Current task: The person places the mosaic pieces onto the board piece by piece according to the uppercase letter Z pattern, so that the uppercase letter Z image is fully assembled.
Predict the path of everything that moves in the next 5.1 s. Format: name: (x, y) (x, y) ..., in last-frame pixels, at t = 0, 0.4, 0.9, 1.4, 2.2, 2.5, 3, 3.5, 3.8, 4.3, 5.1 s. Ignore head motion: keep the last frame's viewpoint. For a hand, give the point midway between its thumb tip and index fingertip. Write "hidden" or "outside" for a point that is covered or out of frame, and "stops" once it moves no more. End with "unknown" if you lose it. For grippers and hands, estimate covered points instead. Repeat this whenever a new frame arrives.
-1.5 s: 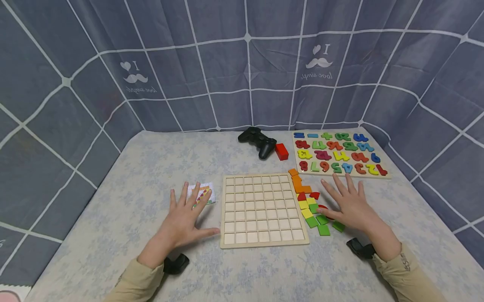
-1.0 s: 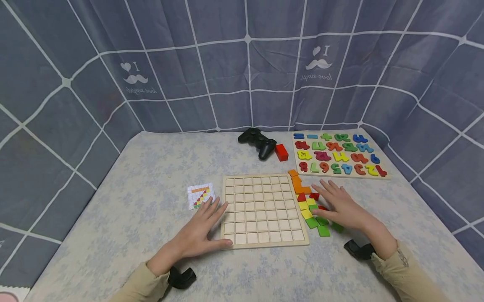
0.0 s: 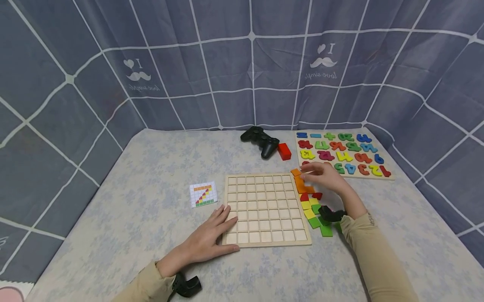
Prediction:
orange square tile: (299, 184) (299, 184) (299, 183) (300, 182) (247, 183) (242, 188) stops
right hand: (299, 173) (298, 179) (297, 181) (297, 184) (246, 178) (239, 183) (253, 171) (281, 163) (291, 166) (296, 173) (296, 177)

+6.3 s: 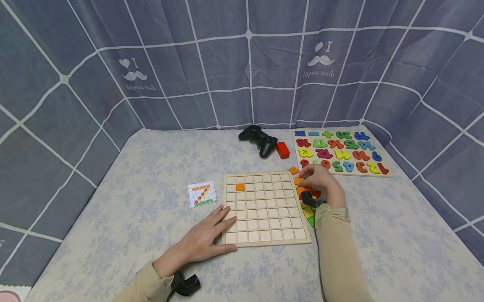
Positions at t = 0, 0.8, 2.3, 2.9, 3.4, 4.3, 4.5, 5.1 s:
orange square tile: (299, 180) (253, 183) (250, 187) stops
orange square tile: (293, 170) (293, 170) (293, 171) (293, 170) (293, 171) (295, 171) (293, 169) (263, 178)
right hand: (297, 181) (252, 179) (294, 170) (290, 170) (291, 171) (293, 173) (291, 172) (262, 181)

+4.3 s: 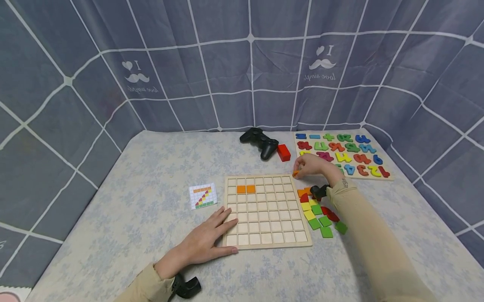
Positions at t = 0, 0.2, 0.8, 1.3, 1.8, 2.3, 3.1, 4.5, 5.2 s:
orange square tile: (296, 174) (294, 171) (264, 180) (260, 188) stops
orange square tile: (308, 190) (308, 190) (308, 190) (308, 190) (308, 190) (308, 190) (308, 191) (270, 188) (269, 188)
right hand: (294, 175) (292, 174) (263, 183) (257, 185) (280, 173) (305, 181) (306, 189) (267, 185) (294, 184)

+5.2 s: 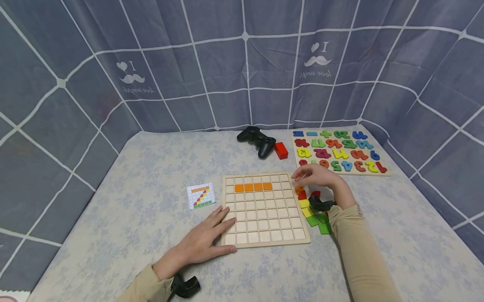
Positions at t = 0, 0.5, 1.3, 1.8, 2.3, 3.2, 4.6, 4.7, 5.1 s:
orange square tile: (299, 190) (300, 190) (300, 186) (280, 182) (276, 185) stops
yellow square tile: hidden hidden (299, 194) (299, 194) (299, 194) (299, 194) (302, 192) (302, 190) (292, 186)
right hand: (292, 182) (295, 185) (297, 187) (278, 178) (275, 183) (296, 187) (297, 195) (297, 193) (288, 185)

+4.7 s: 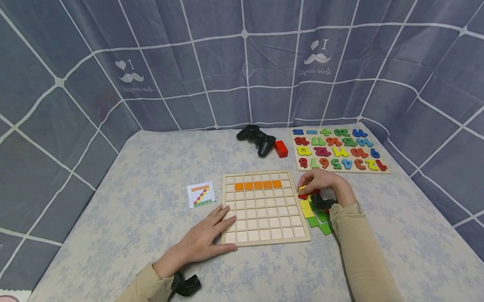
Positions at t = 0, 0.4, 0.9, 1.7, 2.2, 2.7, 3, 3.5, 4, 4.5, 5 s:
yellow square tile: (302, 189) (292, 185) (279, 191) stops
red quarter-circle tile: (302, 196) (302, 196) (302, 196) (302, 196) (302, 196) (302, 195) (302, 195) (302, 193) (280, 186) (269, 194) (270, 194)
right hand: (297, 192) (288, 184) (277, 187) (291, 190) (298, 190) (299, 193) (299, 194) (300, 194) (280, 186) (267, 191) (271, 187)

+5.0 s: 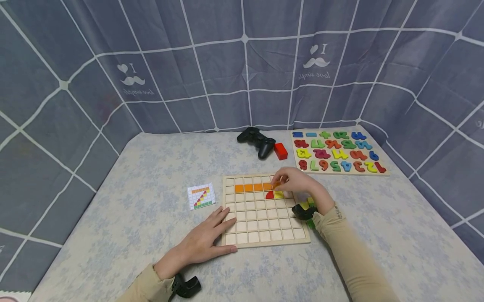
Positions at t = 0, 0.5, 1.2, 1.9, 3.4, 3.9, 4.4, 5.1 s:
yellow square tile: (311, 200) (311, 200) (311, 200) (312, 200) (271, 203) stops
right hand: (271, 189) (297, 186) (306, 198) (307, 201) (273, 200) (297, 195) (310, 195) (317, 195)

